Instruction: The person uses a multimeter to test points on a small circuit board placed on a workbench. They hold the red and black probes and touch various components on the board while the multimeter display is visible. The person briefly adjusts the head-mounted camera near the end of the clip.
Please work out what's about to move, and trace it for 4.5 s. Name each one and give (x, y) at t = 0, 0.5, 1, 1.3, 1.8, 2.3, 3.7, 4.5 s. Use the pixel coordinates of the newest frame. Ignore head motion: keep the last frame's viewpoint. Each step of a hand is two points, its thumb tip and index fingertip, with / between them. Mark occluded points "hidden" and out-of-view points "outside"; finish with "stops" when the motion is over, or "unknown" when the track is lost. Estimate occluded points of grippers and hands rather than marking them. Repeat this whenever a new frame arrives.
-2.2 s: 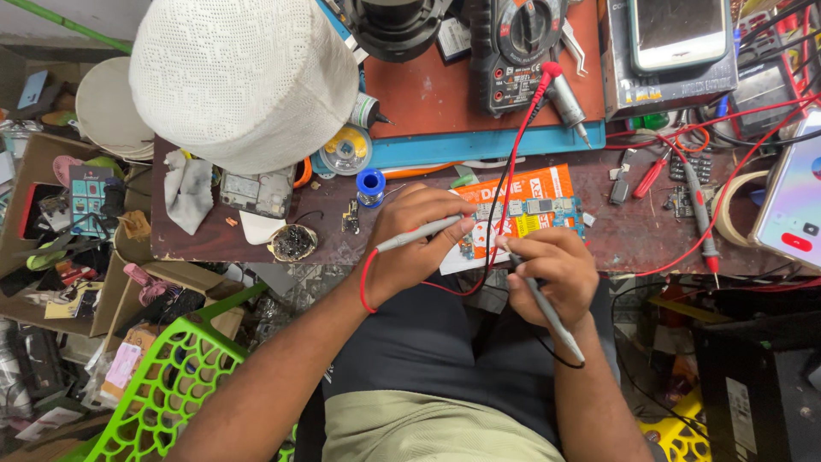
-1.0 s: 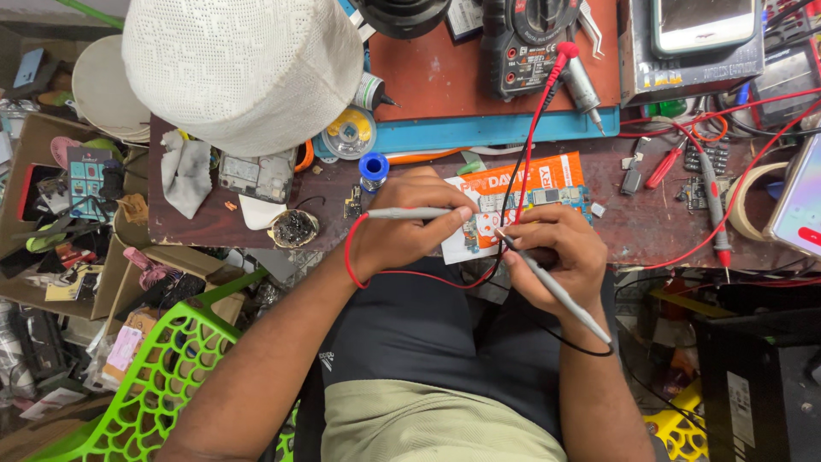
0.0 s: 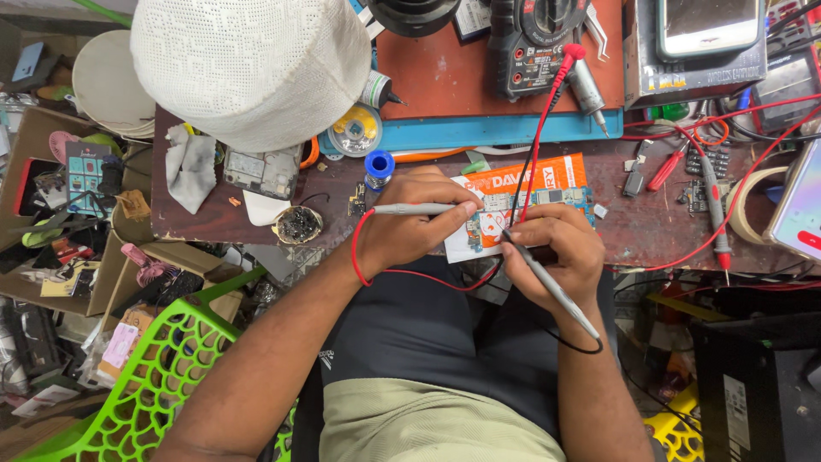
grey probe with black lead: (552, 285) (556, 292) (555, 294) (550, 290) (548, 287) (547, 290) (543, 289) (602, 284)
right hand: (504, 243)/(515, 236) (505, 253)/(517, 252) (501, 258)/(513, 257) (497, 258)/(510, 253) (495, 258)/(507, 252) (495, 258)/(504, 251) (492, 257)/(498, 248) (536, 257)/(552, 247)

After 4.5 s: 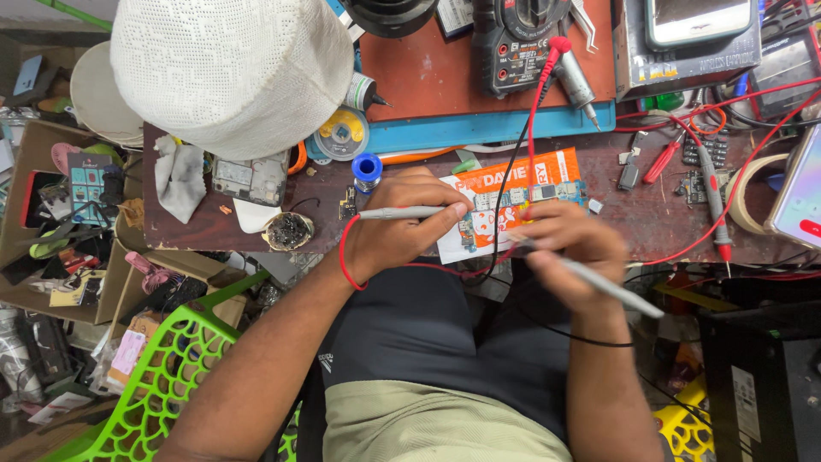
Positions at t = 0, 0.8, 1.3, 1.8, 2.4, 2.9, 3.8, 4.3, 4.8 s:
grey probe with black lead: (598, 281) (565, 279) (564, 271) (566, 272) (563, 271) (564, 270) (572, 260) stops
right hand: (531, 254)/(547, 244) (524, 228)/(543, 229) (523, 228)/(536, 226) (522, 230)/(535, 227) (520, 229)/(534, 227) (522, 229)/(534, 225) (523, 225)/(537, 209) stops

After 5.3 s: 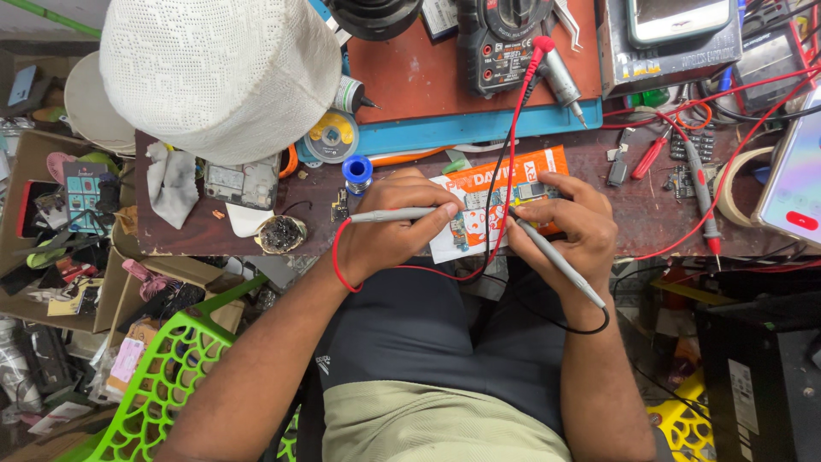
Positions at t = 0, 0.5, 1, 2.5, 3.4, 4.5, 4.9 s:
grey probe with black lead: (559, 261) (571, 259) (616, 272) (615, 273) (598, 257) (593, 255) (591, 254)
right hand: (513, 222)/(523, 211) (531, 215)/(543, 204) (602, 206)/(600, 182) (574, 209)/(594, 214) (558, 203)/(569, 203) stops

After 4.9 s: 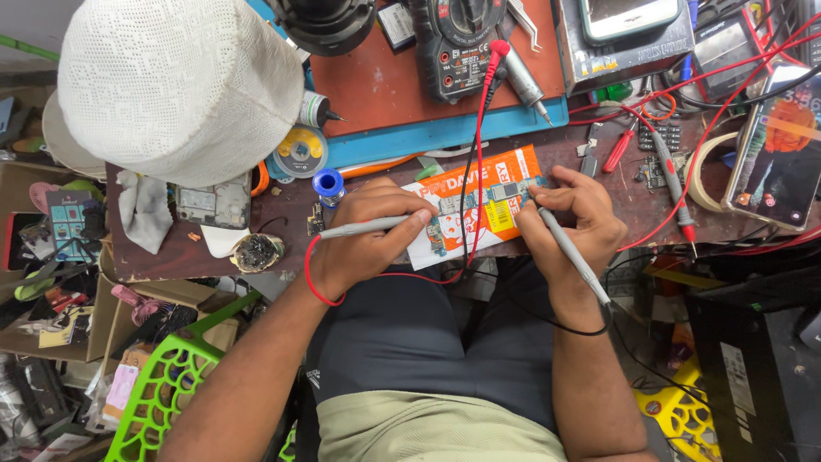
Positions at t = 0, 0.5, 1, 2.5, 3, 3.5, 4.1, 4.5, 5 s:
grey probe with red lead: (368, 226) (374, 222) (370, 225) (444, 247) (429, 245) (431, 224) (426, 231) (423, 232) (426, 238)
grey probe with black lead: (570, 249) (574, 248) (571, 251) (560, 262) (553, 269) (638, 295) (572, 277) stops
left hand: (424, 216)/(428, 213) (427, 214)/(430, 211) (425, 214)/(429, 211) (479, 205)/(477, 190) (494, 239)/(488, 192) (492, 220)/(479, 203) (482, 210)/(473, 203) (478, 205)/(471, 203) (474, 208)/(472, 204)
right hand: (532, 202)/(545, 200) (536, 199)/(546, 198) (533, 201)/(547, 201) (520, 212)/(552, 211) (522, 207)/(551, 219) (569, 216)/(588, 223) (518, 221)/(536, 224) (515, 220)/(535, 227) (511, 218)/(528, 223)

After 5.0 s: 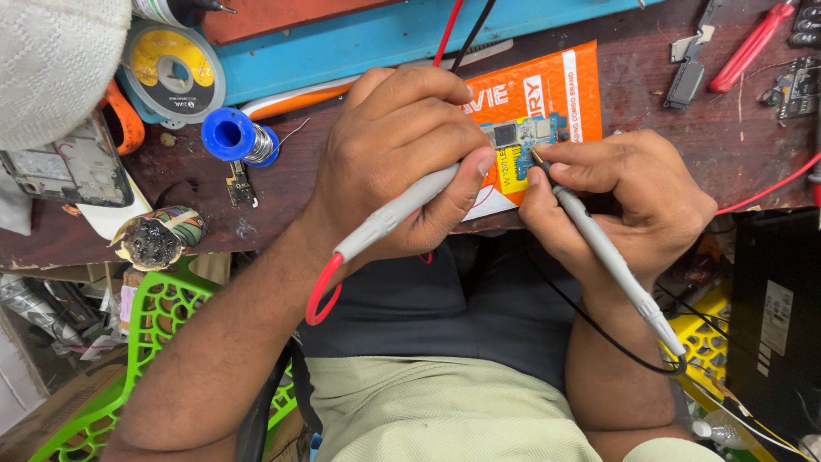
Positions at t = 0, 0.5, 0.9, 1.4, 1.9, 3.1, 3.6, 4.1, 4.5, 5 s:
grey probe with red lead: (404, 205) (406, 205) (405, 202) (409, 190) (416, 182) (412, 190) (414, 193) (418, 188) (414, 189) (383, 206)
grey probe with black lead: (613, 259) (613, 255) (607, 256) (598, 246) (596, 241) (598, 251) (598, 251) (599, 248) (597, 250) (561, 241)
left hand: (480, 158)/(476, 150) (481, 158)/(479, 149) (487, 156)/(475, 148) (485, 154)/(473, 146) (482, 150)/(470, 145) (484, 155)/(473, 147) (487, 156)/(475, 148) (484, 154)/(472, 149) (485, 154)/(473, 148) (462, 160)/(461, 162)
right hand: (537, 163)/(564, 174) (534, 160)/(560, 175) (531, 161)/(560, 170) (530, 163)/(555, 167) (528, 158)/(553, 155) (531, 162)/(556, 165) (532, 163)/(555, 163) (530, 162)/(555, 160) (540, 163)/(566, 164) (512, 170)/(558, 169)

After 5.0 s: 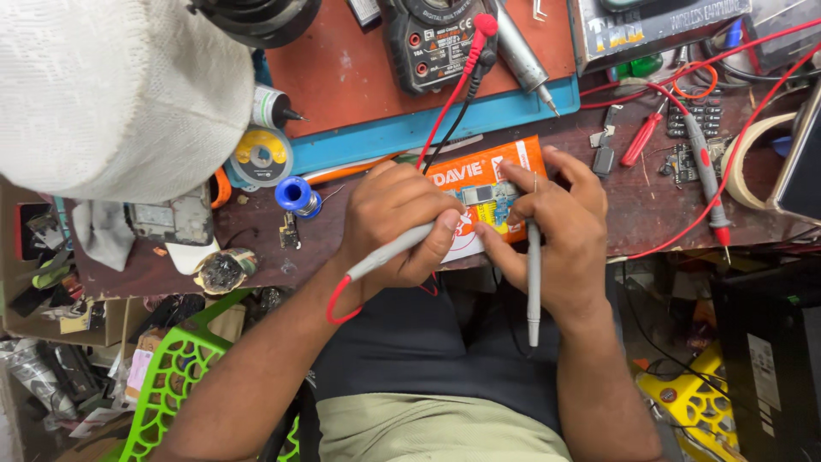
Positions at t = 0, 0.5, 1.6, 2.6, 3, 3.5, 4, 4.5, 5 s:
grey probe with red lead: (395, 246) (375, 227) (374, 249) (403, 242) (409, 255) (417, 256) (420, 254) stops
grey probe with black lead: (534, 276) (592, 259) (594, 295) (585, 288) (599, 282) (573, 285) (615, 280) (609, 287) (598, 284)
small blue circuit board: (485, 195) (517, 183) (492, 212) (497, 208) stops
left hand: (452, 212)/(452, 214) (428, 184)/(433, 187) (434, 199)/(435, 174) (458, 207)/(454, 216) (464, 221)/(460, 220) stops
right hand: (493, 223)/(525, 221) (550, 197)/(590, 204) (546, 223)/(560, 238) (580, 203)/(566, 197) (545, 217)/(564, 207) (517, 227)/(536, 227) (554, 213)/(577, 218) (536, 225)/(560, 235) (524, 228)/(545, 229)

